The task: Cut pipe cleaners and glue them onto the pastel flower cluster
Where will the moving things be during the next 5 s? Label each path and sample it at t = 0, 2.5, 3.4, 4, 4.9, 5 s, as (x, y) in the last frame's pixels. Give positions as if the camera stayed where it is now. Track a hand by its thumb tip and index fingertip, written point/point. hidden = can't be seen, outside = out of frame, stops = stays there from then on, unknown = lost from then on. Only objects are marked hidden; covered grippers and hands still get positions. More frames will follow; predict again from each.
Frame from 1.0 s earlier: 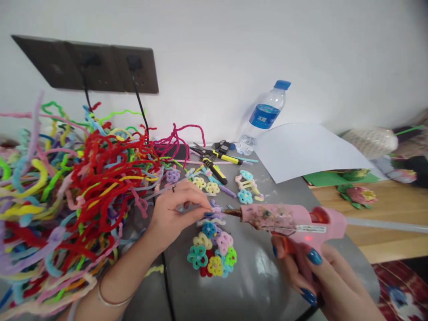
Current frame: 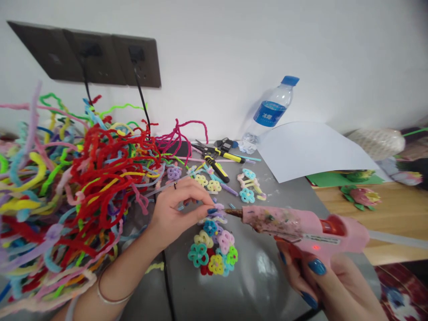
pink hot glue gun: (305, 232) (322, 220) stops
small lilac-pink pipe cleaner piece: (219, 209) (218, 196) (221, 198) (223, 200) (230, 210) (230, 209)
left hand: (215, 207)/(213, 210) (211, 196)/(207, 201) (219, 194)/(208, 206) (224, 195)/(204, 210) (228, 208)/(217, 221) (229, 208)/(217, 221)
right hand: (307, 252)/(309, 301) (352, 238)/(354, 253) (234, 204)/(235, 212) (246, 212)/(244, 216) (238, 211)/(240, 217) (238, 211)/(239, 217)

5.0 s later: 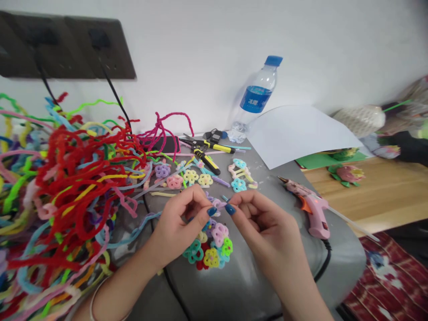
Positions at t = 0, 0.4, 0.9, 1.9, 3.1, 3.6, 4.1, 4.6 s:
left hand: (216, 203)/(205, 218) (213, 203)/(204, 216) (209, 202)/(207, 207) stops

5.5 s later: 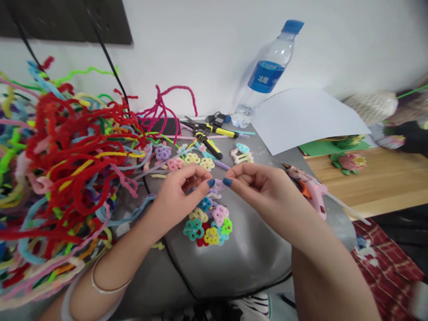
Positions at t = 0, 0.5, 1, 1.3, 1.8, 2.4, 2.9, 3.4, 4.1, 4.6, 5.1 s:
small lilac-pink pipe cleaner piece: (219, 184) (218, 185) (218, 185) (217, 184) (218, 185) (217, 184) (216, 183) (209, 176) stops
left hand: (209, 182)/(211, 185) (210, 184)/(210, 187) (209, 183)/(209, 186) (210, 182)/(210, 185) (210, 182)/(210, 186) (210, 182)/(210, 186) (210, 181)/(210, 185) (204, 175)/(204, 178) (200, 170)/(198, 174) (200, 172)/(199, 175) (201, 173)/(201, 178)
right hand: (224, 181)/(226, 189) (224, 181)/(226, 190) (224, 182)/(225, 189) (222, 181)/(224, 188) (223, 183)/(225, 189) (223, 182)/(224, 189) (222, 181)/(224, 187) (215, 175)/(215, 179) (211, 169)/(213, 175) (213, 170)/(213, 176) (215, 171)/(215, 177)

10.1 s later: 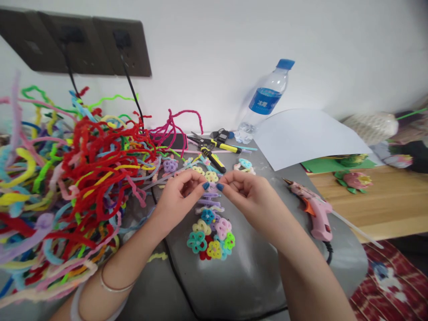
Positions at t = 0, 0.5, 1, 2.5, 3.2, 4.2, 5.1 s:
pink hot glue gun: (315, 206) (315, 206) (315, 206) (315, 206) (315, 206) (314, 204) (288, 201)
small lilac-pink pipe cleaner piece: (213, 188) (214, 190) (216, 192) (221, 196) (220, 197) (197, 171) (163, 149)
left hand: (209, 184)/(205, 187) (205, 190)/(209, 189) (202, 190)/(209, 194) (207, 194)/(213, 200) (208, 196)/(215, 203) (195, 179)/(195, 178) (171, 154)/(159, 154)
right hand: (218, 185)/(221, 192) (222, 188)/(222, 194) (230, 191)/(225, 190) (231, 194)/(229, 204) (233, 196)/(229, 205) (312, 208)/(315, 220) unknown

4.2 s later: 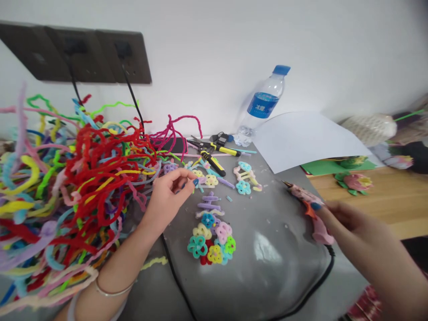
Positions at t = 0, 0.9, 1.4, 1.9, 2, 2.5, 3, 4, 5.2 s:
pink hot glue gun: (314, 207) (288, 204) (269, 201) (248, 201) (248, 201) (249, 203) (250, 203) (253, 204) (253, 205)
small lilac-pink pipe cleaner piece: (197, 176) (163, 154) (176, 160) (186, 166) (188, 166) (190, 168) stops
left hand: (195, 183)/(195, 182) (171, 159)/(159, 160) (179, 164)/(169, 163) (186, 170)/(181, 168) (186, 171)/(182, 168) stops

